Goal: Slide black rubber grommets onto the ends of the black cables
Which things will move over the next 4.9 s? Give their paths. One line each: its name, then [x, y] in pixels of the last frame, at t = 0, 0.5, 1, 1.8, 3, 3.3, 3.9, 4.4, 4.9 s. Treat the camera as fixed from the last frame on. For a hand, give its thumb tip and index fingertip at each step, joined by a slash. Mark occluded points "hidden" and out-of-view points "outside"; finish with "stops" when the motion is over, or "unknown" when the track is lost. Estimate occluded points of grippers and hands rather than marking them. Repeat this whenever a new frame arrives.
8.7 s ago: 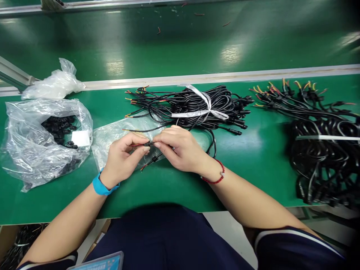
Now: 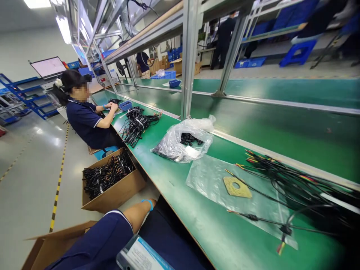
black cable with coloured wire ends: [260, 193] [260, 193] [260, 193] [251, 182] [265, 204] [258, 206] [239, 198] stops
black rubber grommet: hidden hidden hidden [211, 147] [248, 175] [251, 184] [244, 185] [248, 185] [249, 186]

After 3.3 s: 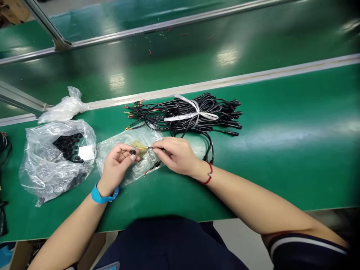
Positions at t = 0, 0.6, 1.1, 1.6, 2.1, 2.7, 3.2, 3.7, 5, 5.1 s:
black cable with coloured wire ends: [153, 148] [145, 152] [143, 151] [143, 152] [149, 150] [153, 153] [153, 155] [155, 150] [156, 152] [156, 154]
black rubber grommet: [133, 152] [131, 155] [133, 153] [134, 153] [145, 153] [150, 153] [151, 153] [148, 150] [151, 153] [150, 154]
left hand: [135, 155]/[133, 151] [135, 158]/[136, 154] [135, 156]/[137, 151] [137, 157]/[139, 150] [144, 152]/[142, 151] [149, 156]/[147, 153] [152, 156]/[151, 153] [149, 154]/[146, 150] [152, 157]/[149, 154] [153, 157]/[151, 155]
right hand: [155, 149]/[152, 150] [152, 154]/[155, 156] [154, 154]/[155, 156] [154, 155]/[153, 156] [156, 152]/[154, 153] [158, 150]/[157, 158] [155, 152]/[159, 160] [156, 152]/[153, 154] [155, 153]/[153, 157] [155, 154]/[154, 158]

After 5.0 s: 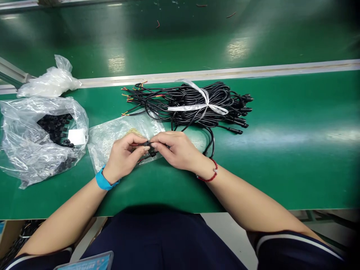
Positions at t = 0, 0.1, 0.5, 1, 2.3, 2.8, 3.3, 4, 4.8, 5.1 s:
black cable with coloured wire ends: hidden hidden hidden hidden [140, 141] [143, 139] [146, 139] [146, 139] [151, 134] [150, 136]
black rubber grommet: hidden hidden hidden hidden hidden hidden [85, 123] [91, 124] [131, 141] [132, 141]
left hand: [149, 148]/[146, 145] [150, 148]/[148, 146] [146, 149]/[142, 134] [146, 149]/[147, 147] [66, 128]/[65, 121] [64, 124]/[61, 123] [88, 126]/[86, 123] [95, 128]/[92, 124] [134, 143]/[133, 138] [133, 143]/[133, 138]
right hand: [153, 144]/[150, 148] [152, 145]/[151, 150] [154, 143]/[150, 144] [153, 146]/[154, 148] [143, 145]/[139, 141] [152, 144]/[142, 139] [154, 142]/[149, 142] [151, 140]/[153, 143] [156, 136]/[152, 136] [155, 137]/[151, 139]

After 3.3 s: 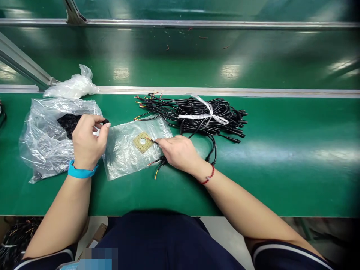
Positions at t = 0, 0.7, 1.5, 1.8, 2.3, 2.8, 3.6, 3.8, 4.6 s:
black cable with coloured wire ends: [156, 142] [156, 142] [166, 136] [165, 137] [160, 144] [175, 140] [172, 137] [171, 142] [172, 141]
black rubber grommet: [106, 122] [111, 124] [148, 141] [148, 141] [152, 144] [169, 139] [165, 138] [167, 142] [168, 141]
left hand: [108, 125]/[107, 123] [114, 128]/[112, 124] [151, 143]/[149, 139] [150, 142]/[149, 139] [154, 143]/[155, 141] [172, 142]/[170, 137] [164, 141]/[163, 136] [166, 145]/[166, 141] [165, 145]/[167, 140]
right hand: [164, 145]/[158, 145] [161, 143]/[162, 146] [171, 137]/[166, 138] [169, 138]/[164, 140] [163, 146]/[159, 146] [178, 142]/[176, 150] [173, 139]/[167, 142] [173, 142]/[168, 149] [174, 141]/[168, 146]

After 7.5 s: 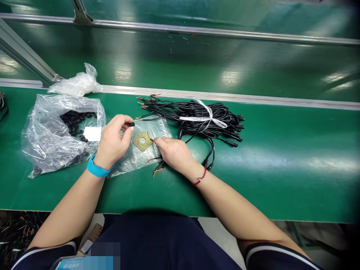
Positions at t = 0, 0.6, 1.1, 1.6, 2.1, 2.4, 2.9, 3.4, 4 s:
black cable with coloured wire ends: [154, 140] [167, 138] [168, 138] [168, 138] [169, 140] [169, 137] [169, 138] [166, 142] [168, 145]
black rubber grommet: [131, 124] [147, 133] [149, 136] [149, 137] [149, 137] [150, 138] [150, 138] [158, 142] [162, 145]
left hand: [131, 128]/[134, 124] [149, 135]/[150, 130] [149, 140]/[153, 133] [150, 140]/[152, 133] [149, 140]/[153, 134] [150, 141]/[154, 134] [152, 141]/[153, 135] [160, 141]/[156, 143] [162, 150]/[161, 145]
right hand: [162, 145]/[156, 145] [174, 140]/[170, 141] [174, 140]/[171, 142] [175, 140]/[171, 142] [174, 140]/[171, 142] [175, 139]/[172, 141] [176, 139]/[172, 142] [171, 144]/[166, 145] [171, 145]/[171, 150]

